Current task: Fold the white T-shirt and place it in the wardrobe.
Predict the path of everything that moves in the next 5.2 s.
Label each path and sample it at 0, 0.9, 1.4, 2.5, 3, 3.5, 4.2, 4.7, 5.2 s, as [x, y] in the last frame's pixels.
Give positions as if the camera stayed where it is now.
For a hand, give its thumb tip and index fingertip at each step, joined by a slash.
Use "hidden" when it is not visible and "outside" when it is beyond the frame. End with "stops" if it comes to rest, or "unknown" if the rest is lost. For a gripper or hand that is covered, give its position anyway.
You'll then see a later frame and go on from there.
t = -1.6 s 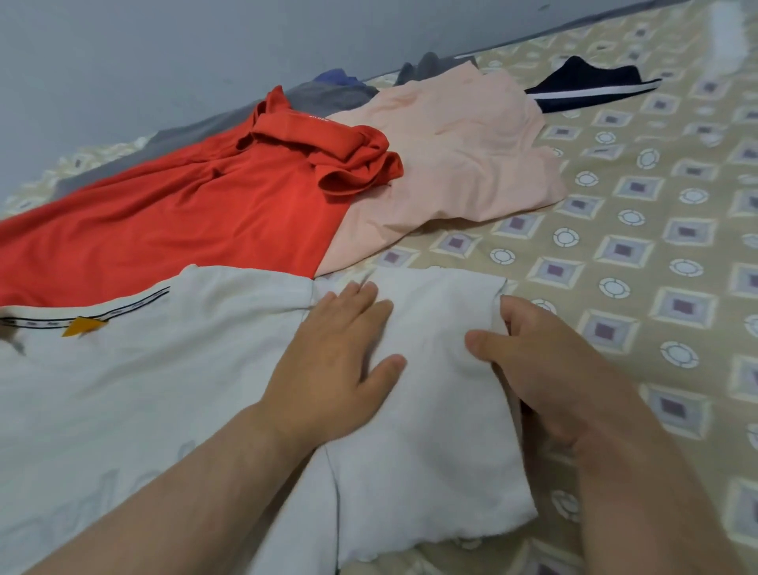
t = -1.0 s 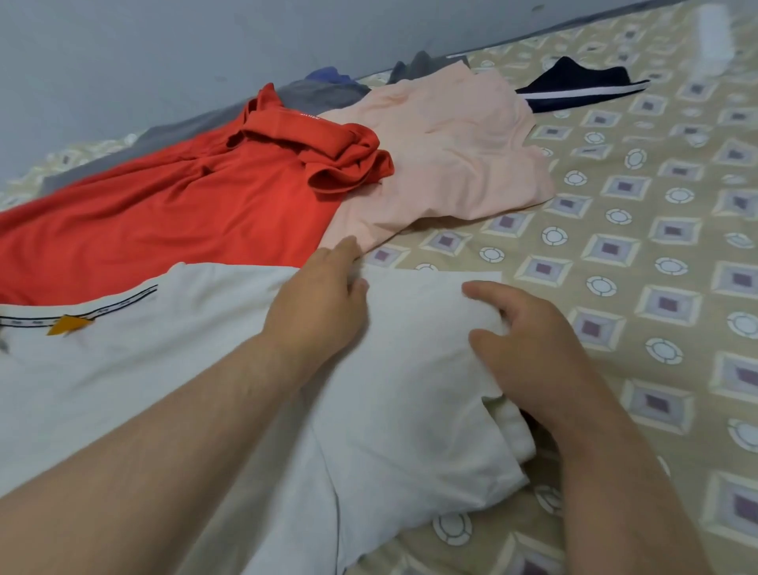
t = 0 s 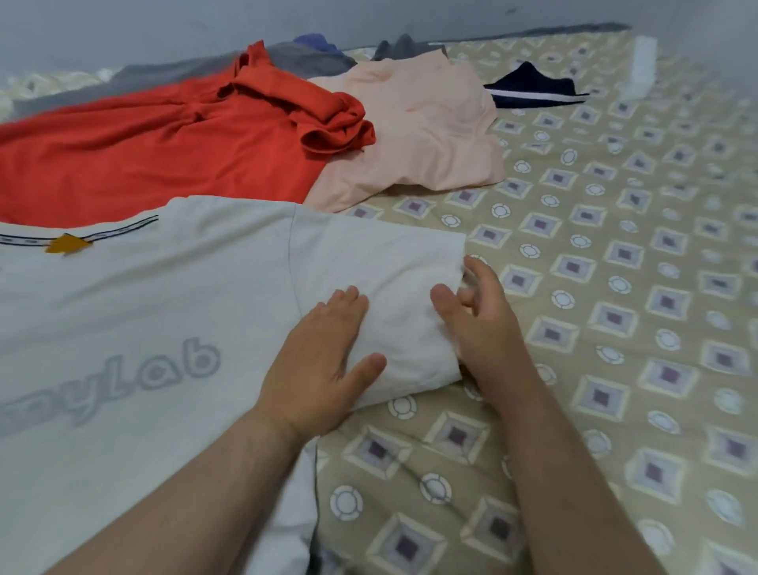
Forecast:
white T-shirt: [142, 415] outside outside outside outside outside [192, 415] [192, 415] [182, 393]
left hand: [384, 352]/[366, 296] outside outside unknown
right hand: [428, 288]/[455, 255] outside unknown

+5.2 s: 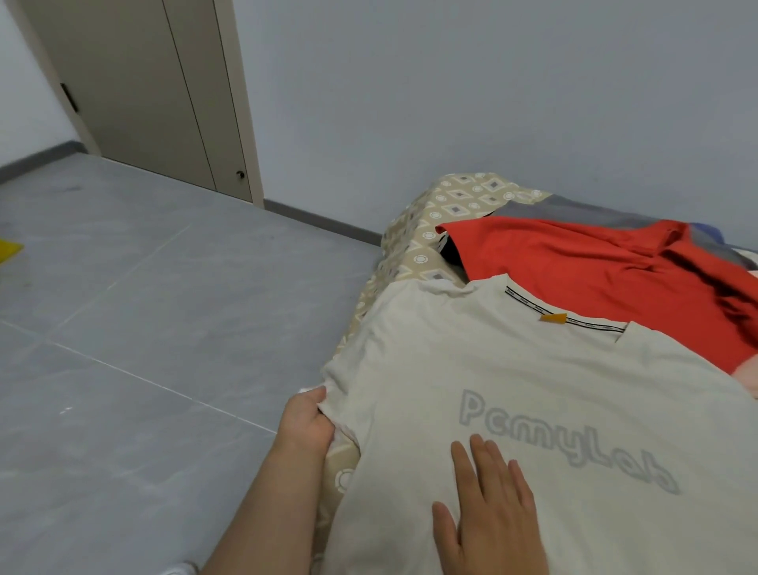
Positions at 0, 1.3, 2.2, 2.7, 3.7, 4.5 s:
white T-shirt: [551, 456] [575, 475] [578, 487] [590, 491] [622, 548] [627, 520]
left hand: [332, 388]/[355, 379] [371, 450]/[382, 439] [374, 449]/[378, 447] [405, 436]/[397, 425] outside/[615, 495] outside
right hand: [442, 509]/[461, 461] [453, 503]/[481, 441] [470, 444]/[469, 467] [480, 447]/[467, 416] outside outside

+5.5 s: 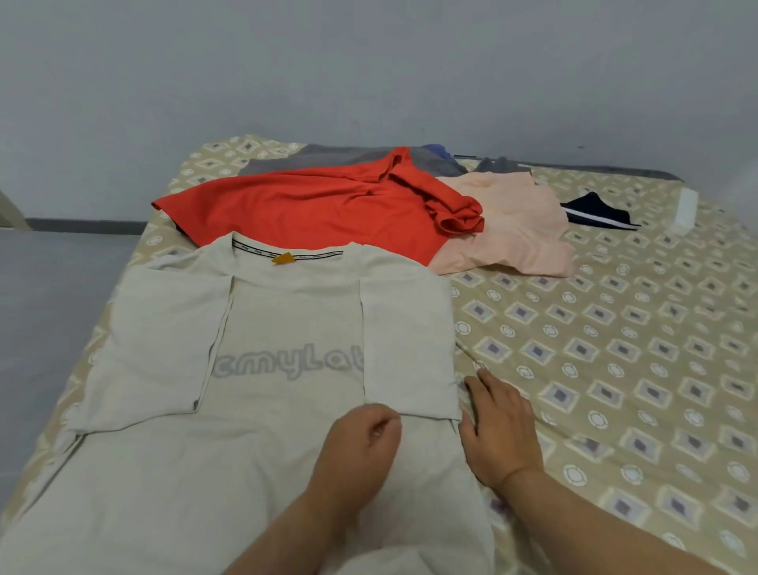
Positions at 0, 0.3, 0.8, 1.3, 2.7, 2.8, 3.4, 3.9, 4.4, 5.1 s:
white T-shirt: [278, 415] [267, 390] [288, 381] [277, 394] [264, 540] [261, 553] [242, 562] [253, 496] [267, 431] [292, 357]
left hand: [394, 422]/[403, 429] [405, 302]/[411, 287] [434, 280]/[434, 282] [416, 393]/[408, 355] outside outside outside outside outside [119, 212]/[109, 212]
right hand: [464, 411]/[468, 382] [463, 408]/[465, 391] [467, 407]/[465, 391] [470, 402]/[468, 388] outside outside outside outside/[607, 531] [543, 341]/[539, 355] [444, 237]/[436, 240]

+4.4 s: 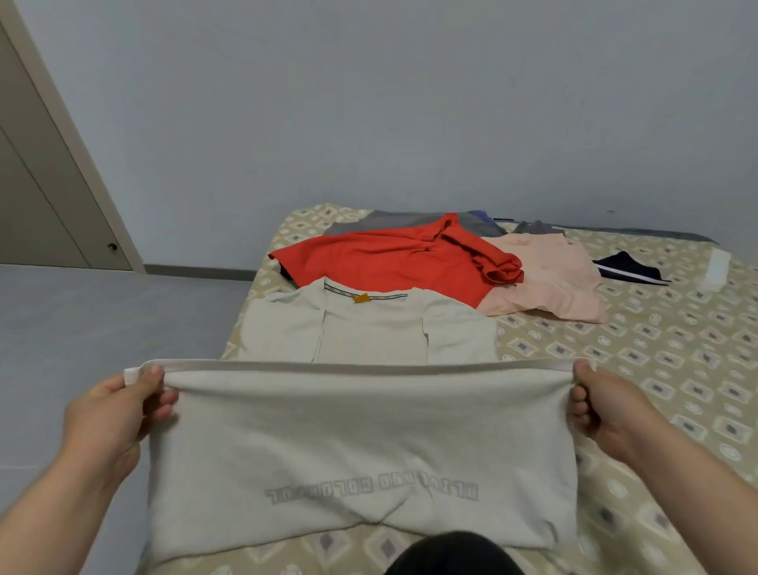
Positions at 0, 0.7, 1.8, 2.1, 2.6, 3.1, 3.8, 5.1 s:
white T-shirt: [361, 421] [363, 369] [361, 356] [360, 356] [364, 363] [371, 414] [374, 446] [374, 456]
left hand: [156, 365]/[158, 373] [253, 260]/[248, 260] [235, 414]/[223, 432] [215, 408]/[218, 419] [205, 421]/[203, 429] [185, 481]/[167, 502] [234, 389]/[221, 365] [187, 558]/[162, 566]
right hand: [577, 362]/[573, 372] [491, 285]/[484, 287] [489, 414]/[501, 430] [518, 415]/[515, 413] [518, 442]/[515, 438] [574, 479]/[571, 485] [509, 393]/[510, 374] [557, 499]/[557, 506]

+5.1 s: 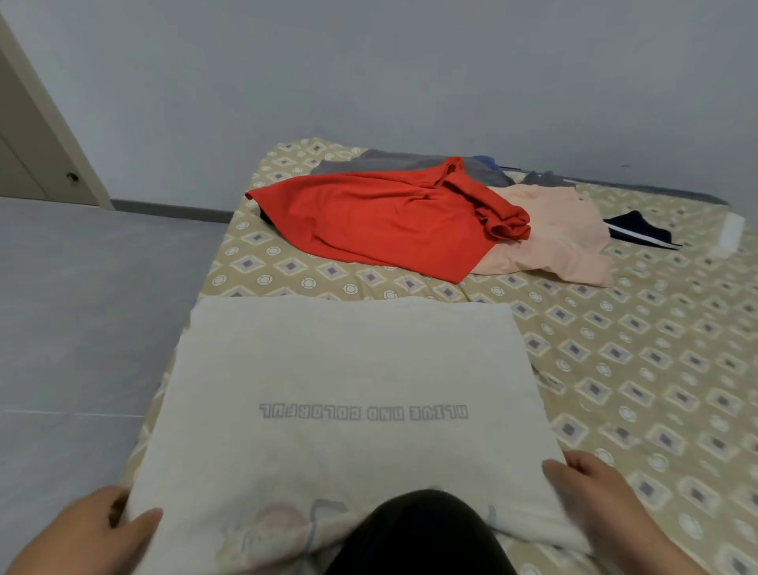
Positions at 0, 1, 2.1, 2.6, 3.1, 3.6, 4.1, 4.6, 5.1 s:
white T-shirt: [359, 421] [348, 416] [335, 400] [333, 377] [336, 375] [335, 366] [334, 370] [337, 367] [309, 372]
left hand: [156, 519]/[130, 527] [43, 435]/[46, 419] [118, 309]/[141, 279] [207, 344]/[208, 330] [207, 291]/[201, 293] [194, 259]/[192, 265] [183, 359]/[183, 369] [199, 379]/[176, 359] [298, 389]/[313, 379]
right hand: [547, 469]/[546, 476] [640, 442]/[630, 390] [514, 303]/[498, 269] [450, 318]/[453, 306] [439, 273]/[445, 279] [441, 231]/[449, 241] [461, 329]/[465, 337] [483, 351]/[498, 363] [408, 323]/[383, 294]

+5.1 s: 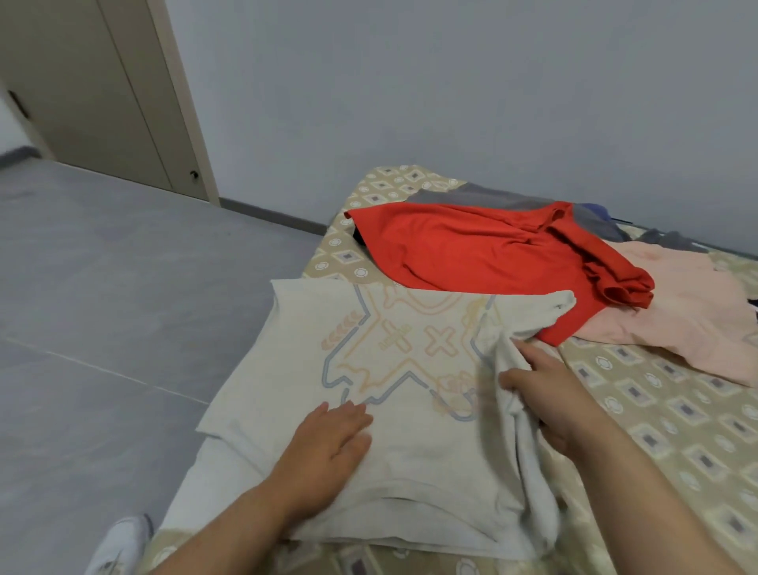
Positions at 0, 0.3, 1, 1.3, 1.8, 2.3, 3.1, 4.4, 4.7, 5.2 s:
white T-shirt: [385, 415] [353, 405] [348, 401] [331, 396] [315, 400] [308, 405] [303, 407] [263, 535] [284, 502] [291, 497]
left hand: [369, 430]/[384, 420] [312, 350]/[322, 365] [350, 287]/[352, 278] [279, 283]/[285, 277] [235, 389]/[231, 400] [213, 434]/[206, 445] [199, 459]/[205, 465] [119, 541]/[133, 538] [185, 446]/[157, 482] [238, 387]/[243, 386]
right hand: [504, 386]/[481, 347] [373, 410]/[374, 413] [305, 409]/[317, 408] [250, 415]/[247, 404] [320, 402]/[315, 412] [368, 483]/[377, 472] [401, 483]/[398, 485] [393, 510]/[407, 536] [417, 455]/[411, 473] [398, 404]/[392, 413]

